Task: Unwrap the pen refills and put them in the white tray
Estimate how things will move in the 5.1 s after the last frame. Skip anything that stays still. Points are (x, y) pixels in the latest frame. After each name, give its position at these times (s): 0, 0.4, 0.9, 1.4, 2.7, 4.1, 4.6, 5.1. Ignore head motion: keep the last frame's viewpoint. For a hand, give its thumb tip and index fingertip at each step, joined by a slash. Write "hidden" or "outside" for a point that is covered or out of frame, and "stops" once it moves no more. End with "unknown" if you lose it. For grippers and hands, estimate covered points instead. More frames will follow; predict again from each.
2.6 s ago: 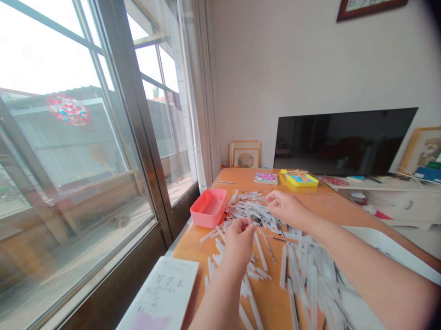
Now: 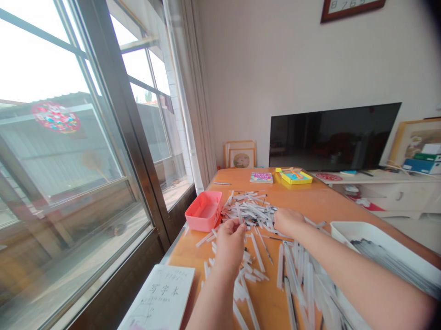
translucent pen barrel: (241, 219) (243, 220) (277, 234) (287, 236) (289, 237) (294, 241) stops
left hand: (247, 225)/(247, 225) (249, 227)/(249, 227) (289, 240)/(289, 236) (297, 246)/(297, 246) (284, 249)/(295, 243) (285, 252)/(296, 253) stops
right hand: (278, 225)/(277, 225) (278, 225)/(277, 225) (292, 234)/(292, 238) (298, 238)/(299, 241) (312, 237)/(312, 241) (309, 233)/(319, 246) (308, 234)/(324, 250) (309, 233)/(324, 250)

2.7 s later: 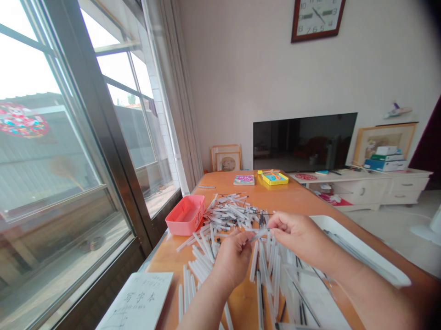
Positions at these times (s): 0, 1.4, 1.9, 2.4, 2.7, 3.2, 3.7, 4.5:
translucent pen barrel: (256, 234) (260, 237) (260, 239) (261, 239) (261, 239) (264, 239) stops
left hand: (252, 245)/(262, 239) (253, 247)/(262, 247) (254, 249)/(263, 247) (253, 248)/(263, 248) (254, 249)/(261, 253) (258, 252)/(260, 260) (259, 253)/(256, 261) (262, 249)/(263, 259)
right hand: (273, 232)/(273, 235) (270, 228)/(279, 239) (269, 230)/(283, 242) (270, 229)/(282, 242) (271, 229)/(283, 242) (270, 226)/(282, 238) (272, 221)/(280, 239) (269, 223)/(282, 236)

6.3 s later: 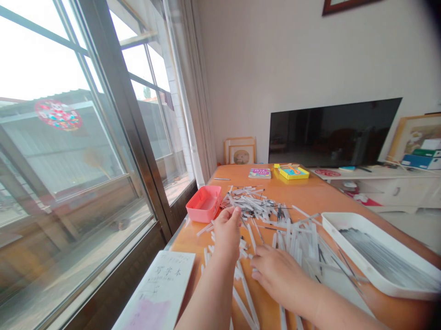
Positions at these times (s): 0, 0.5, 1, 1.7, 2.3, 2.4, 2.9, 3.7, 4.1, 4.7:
translucent pen barrel: (232, 209) (236, 209) (249, 214) (260, 218) (265, 220) (265, 220) (264, 221) (314, 207) (364, 232) hidden
clear pen cap: (252, 259) (263, 235) (266, 226) (270, 223) (273, 223) (273, 223) (272, 224) hidden hidden hidden
left hand: (242, 208)/(241, 211) (239, 206)/(239, 213) (248, 208)/(246, 218) (259, 212)/(255, 221) (260, 212)/(258, 222) (259, 213)/(258, 222) (258, 211)/(255, 220) (267, 215)/(265, 220) (254, 211)/(252, 214) (237, 206)/(235, 209)
right hand: (258, 272)/(257, 276) (263, 239)/(262, 236) (273, 225)/(271, 230) (273, 224)/(271, 227) (276, 224)/(272, 229) (276, 224)/(272, 230) (278, 220)/(271, 225) (322, 212)/(320, 216) (370, 246)/(375, 250) (313, 236)/(315, 241)

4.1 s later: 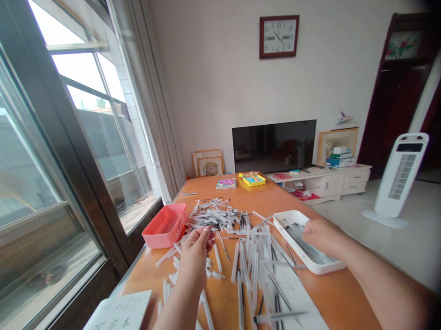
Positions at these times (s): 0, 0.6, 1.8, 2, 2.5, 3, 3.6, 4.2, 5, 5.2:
translucent pen barrel: hidden hidden (190, 262) (191, 262) (193, 234) (179, 228) (179, 228) (192, 228) (216, 239) (220, 236)
thin black-ink pen refill: hidden hidden hidden hidden (220, 253) (220, 253) (220, 252) (218, 240) (229, 207) (227, 207)
left hand: (210, 228)/(210, 231) (193, 226)/(193, 230) (173, 230)/(173, 230) (174, 230)/(174, 231) (198, 230)/(199, 236) (187, 227)/(189, 232) (187, 228)/(188, 234) (200, 229)/(200, 236) (222, 240)/(222, 247) (225, 244)/(223, 249)
right hand: (304, 238)/(307, 241) (262, 241)/(265, 245) (195, 250)/(201, 253) (195, 251)/(199, 253) (201, 239)/(206, 245) (232, 239)/(228, 238) (232, 242)/(224, 240) (228, 227)/(227, 229) (237, 202)/(241, 187) (236, 200)/(241, 186)

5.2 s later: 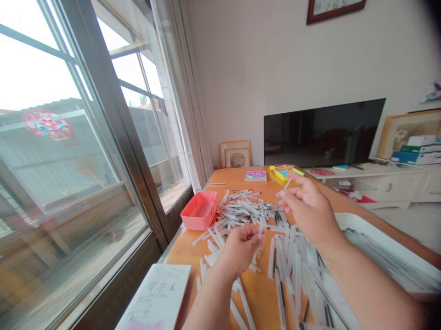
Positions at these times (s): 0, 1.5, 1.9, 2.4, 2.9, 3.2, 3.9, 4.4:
translucent pen barrel: (261, 227) (229, 215) (222, 212) (234, 217) (267, 229) (270, 229) stops
left hand: (267, 237)/(264, 241) (235, 215)/(236, 217) (228, 214)/(229, 215) (240, 218)/(242, 221) (273, 236)/(268, 245) (274, 237)/(269, 246) (274, 239)/(277, 244) (275, 240)/(276, 245)
right hand: (283, 191)/(288, 176) (258, 224)/(254, 227) (244, 243)/(238, 246) (253, 230)/(250, 230) (281, 219)/(280, 217) (282, 221)/(278, 220) (281, 224)/(278, 225) (281, 227)/(277, 226)

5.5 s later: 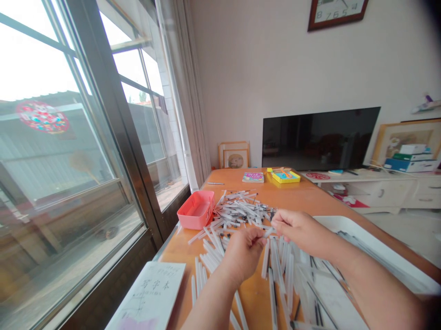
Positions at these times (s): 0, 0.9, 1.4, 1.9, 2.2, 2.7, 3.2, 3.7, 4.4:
translucent pen barrel: (267, 232) (267, 234) (268, 234) (269, 235) (267, 233) (237, 217) (221, 211) (216, 212) (222, 216)
clear pen cap: hidden hidden hidden hidden hidden (247, 266) (243, 266) (244, 237) (244, 232)
left hand: (266, 242)/(265, 252) (266, 243)/(268, 251) (267, 243)/(268, 252) (270, 244)/(268, 253) (270, 243)/(266, 254) (243, 220)/(242, 222) (228, 212)/(229, 217) (221, 210)/(222, 215) (226, 212)/(225, 217)
right hand: (273, 221)/(279, 232) (273, 223)/(281, 233) (272, 222)/(284, 234) (273, 221)/(284, 233) (272, 222)/(284, 233) (258, 228)/(263, 240) (251, 269)/(251, 272) (247, 240)/(247, 241) (250, 237)/(251, 234)

